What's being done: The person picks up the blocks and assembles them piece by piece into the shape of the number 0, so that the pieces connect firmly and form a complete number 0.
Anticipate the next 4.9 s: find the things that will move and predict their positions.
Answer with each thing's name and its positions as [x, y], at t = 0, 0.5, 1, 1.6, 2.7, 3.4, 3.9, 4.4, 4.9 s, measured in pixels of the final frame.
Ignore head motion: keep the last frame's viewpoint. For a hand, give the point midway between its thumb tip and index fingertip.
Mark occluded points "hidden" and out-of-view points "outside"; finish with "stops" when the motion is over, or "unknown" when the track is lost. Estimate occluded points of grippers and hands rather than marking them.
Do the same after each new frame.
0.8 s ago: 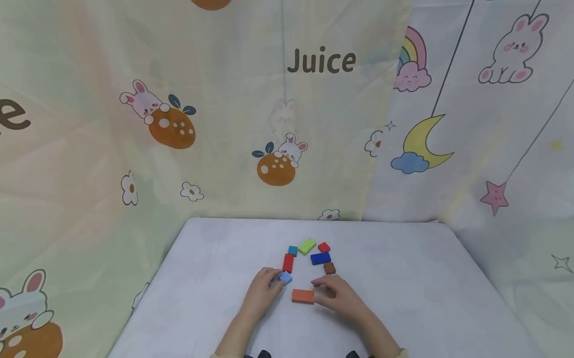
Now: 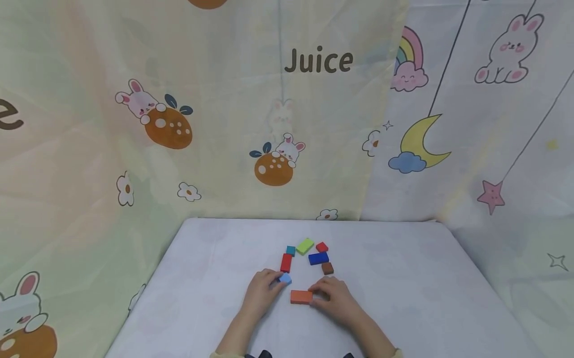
light blue square block: [285, 279] [287, 283] [290, 291] stops
left hand: [286, 281] [289, 284] [291, 289] [293, 291] [293, 296] [293, 295] [293, 294] [298, 301] [300, 306]

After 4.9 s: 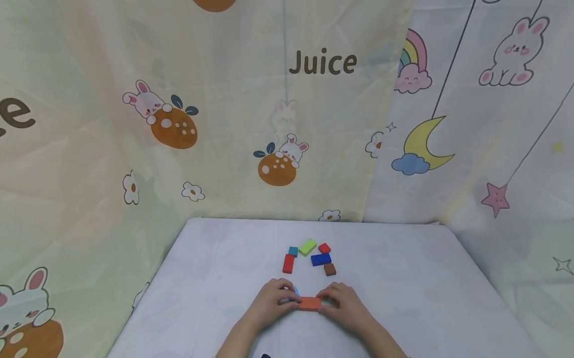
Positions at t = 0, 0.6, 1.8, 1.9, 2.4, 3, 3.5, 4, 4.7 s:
brown square block: [330, 270] [330, 270] [329, 269] [329, 268] [331, 275] [331, 290] [329, 292] [327, 294] [325, 295]
right hand: [318, 305] [325, 294] [333, 268] [334, 270] [334, 278] [334, 291] [330, 294] [327, 297] [326, 298]

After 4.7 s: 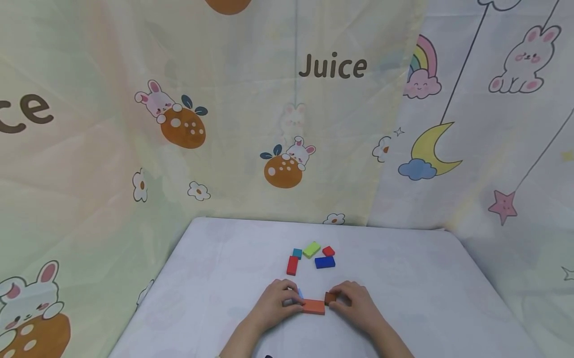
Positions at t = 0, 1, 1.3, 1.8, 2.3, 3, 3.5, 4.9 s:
right hand: [330, 301] [330, 299] [330, 299] [339, 284] [342, 272] [334, 267] stops

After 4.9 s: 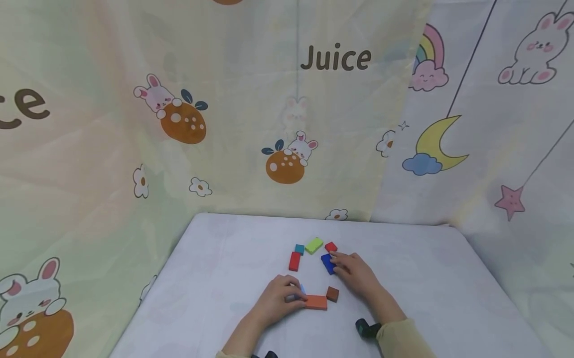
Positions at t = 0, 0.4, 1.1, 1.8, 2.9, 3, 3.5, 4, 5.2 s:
dark blue rectangular block: [329, 264] [329, 265] [334, 261] [334, 271] [333, 276] stops
left hand: [310, 304] [310, 304] [309, 304] [310, 304] [310, 304] [310, 304] [309, 304] [309, 304] [292, 262]
right hand: [333, 266] [333, 266] [337, 265] [337, 274] [337, 278] [337, 278] [337, 278] [335, 283] [334, 289]

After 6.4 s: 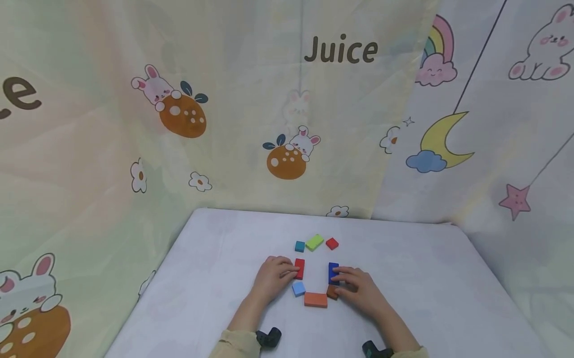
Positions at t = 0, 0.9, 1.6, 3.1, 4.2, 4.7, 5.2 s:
right hand: [335, 287] [335, 286] [334, 287] [346, 251] [341, 249] [340, 254] [341, 258]

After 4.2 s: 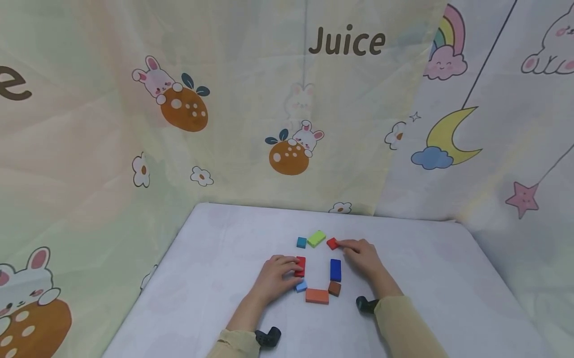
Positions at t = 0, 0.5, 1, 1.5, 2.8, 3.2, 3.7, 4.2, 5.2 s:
left hand: [305, 276] [305, 276] [305, 276] [305, 276] [301, 247] stops
right hand: [343, 246] [342, 251] [343, 255] stops

